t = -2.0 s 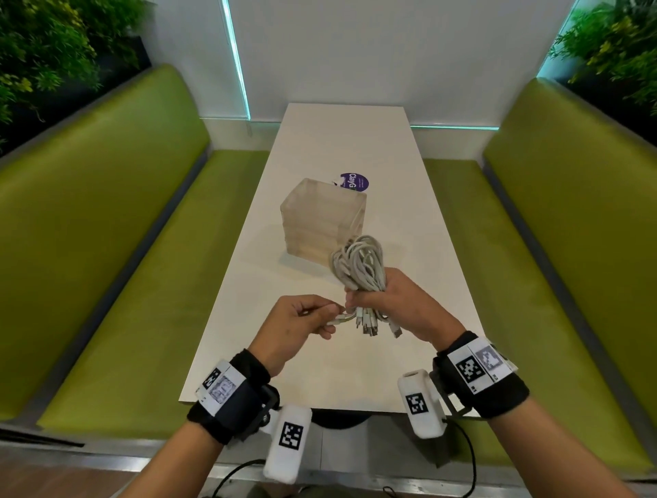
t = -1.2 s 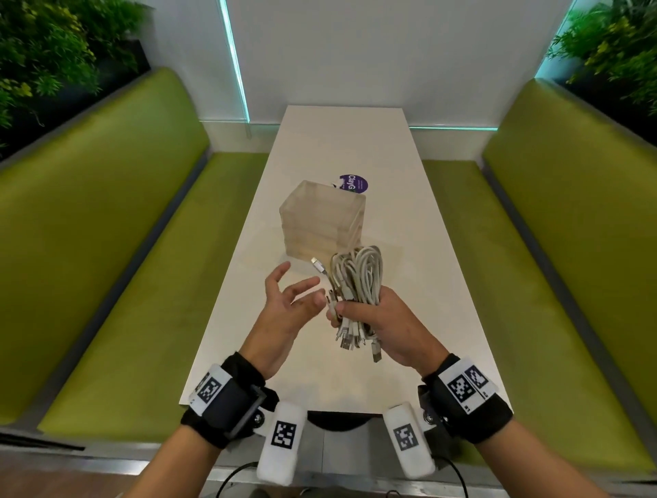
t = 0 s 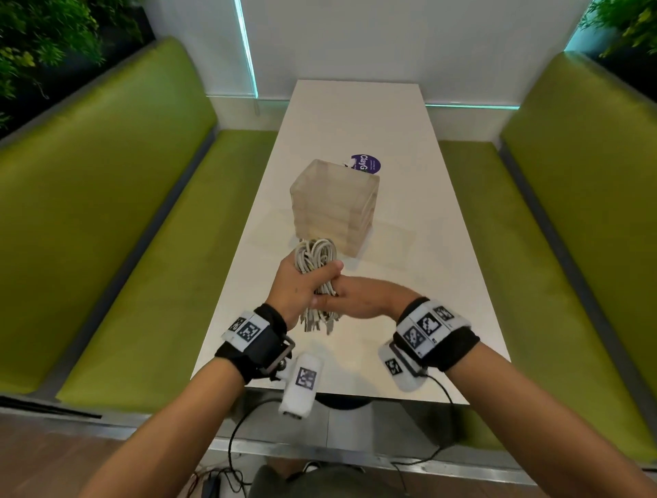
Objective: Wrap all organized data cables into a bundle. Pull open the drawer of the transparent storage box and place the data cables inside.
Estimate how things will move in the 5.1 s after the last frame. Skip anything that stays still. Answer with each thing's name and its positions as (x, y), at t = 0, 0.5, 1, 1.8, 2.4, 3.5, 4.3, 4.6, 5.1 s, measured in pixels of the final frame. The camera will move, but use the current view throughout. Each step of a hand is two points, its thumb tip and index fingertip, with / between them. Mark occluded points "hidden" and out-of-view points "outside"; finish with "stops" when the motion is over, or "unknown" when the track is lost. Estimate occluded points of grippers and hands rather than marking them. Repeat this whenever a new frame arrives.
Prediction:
bundle of white data cables: (317, 279) (271, 248) (303, 250) (299, 281) (298, 287) (291, 291) (346, 347) (337, 341) (333, 336)
transparent storage box: (335, 206) (331, 201) (358, 248) (352, 277) (355, 277) (354, 276) (356, 275) (354, 274) (341, 267)
clear drawer with yellow handle: hidden hidden (346, 289) (351, 326) (352, 327) (337, 372) stops
left hand: (339, 263)/(331, 261) (289, 236)/(277, 227) (319, 254)/(309, 239) (328, 281)/(314, 266) (326, 281)/(322, 272) (315, 270)/(303, 265) (336, 295)/(350, 253) (321, 299)/(346, 270) (328, 298)/(339, 264)
right hand: (307, 298)/(304, 298) (354, 214)/(345, 201) (362, 261)/(366, 237) (379, 306)/(358, 272) (359, 359)/(350, 330) (331, 326)/(340, 292) (356, 368)/(354, 355) (358, 355)/(357, 352) (321, 351)/(364, 315)

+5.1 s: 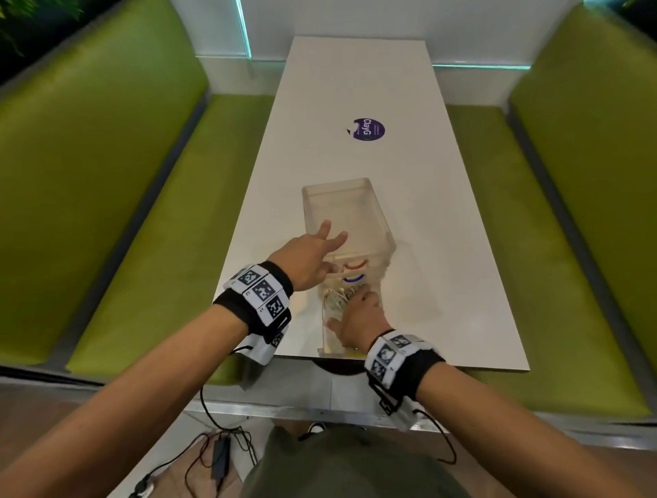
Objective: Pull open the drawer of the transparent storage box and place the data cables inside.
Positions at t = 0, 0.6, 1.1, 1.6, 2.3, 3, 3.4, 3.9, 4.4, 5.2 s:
bundle of white data cables: (340, 304) (346, 316) (351, 310) (350, 308) (348, 308) (344, 310) (344, 298) (344, 299) (340, 293) hidden
clear drawer with yellow handle: (344, 327) (344, 327) (354, 316) (351, 316) (349, 318) (347, 319) (346, 306) (346, 307) (345, 298) (347, 289)
right hand: (328, 319)/(371, 283) (360, 355)/(352, 310) (375, 331)/(358, 299) (390, 335)/(382, 332) (360, 350)/(352, 336) (355, 370)/(350, 328) (364, 326)/(362, 304) (373, 325)/(369, 313) (370, 316)/(364, 305) (342, 307)/(333, 300)

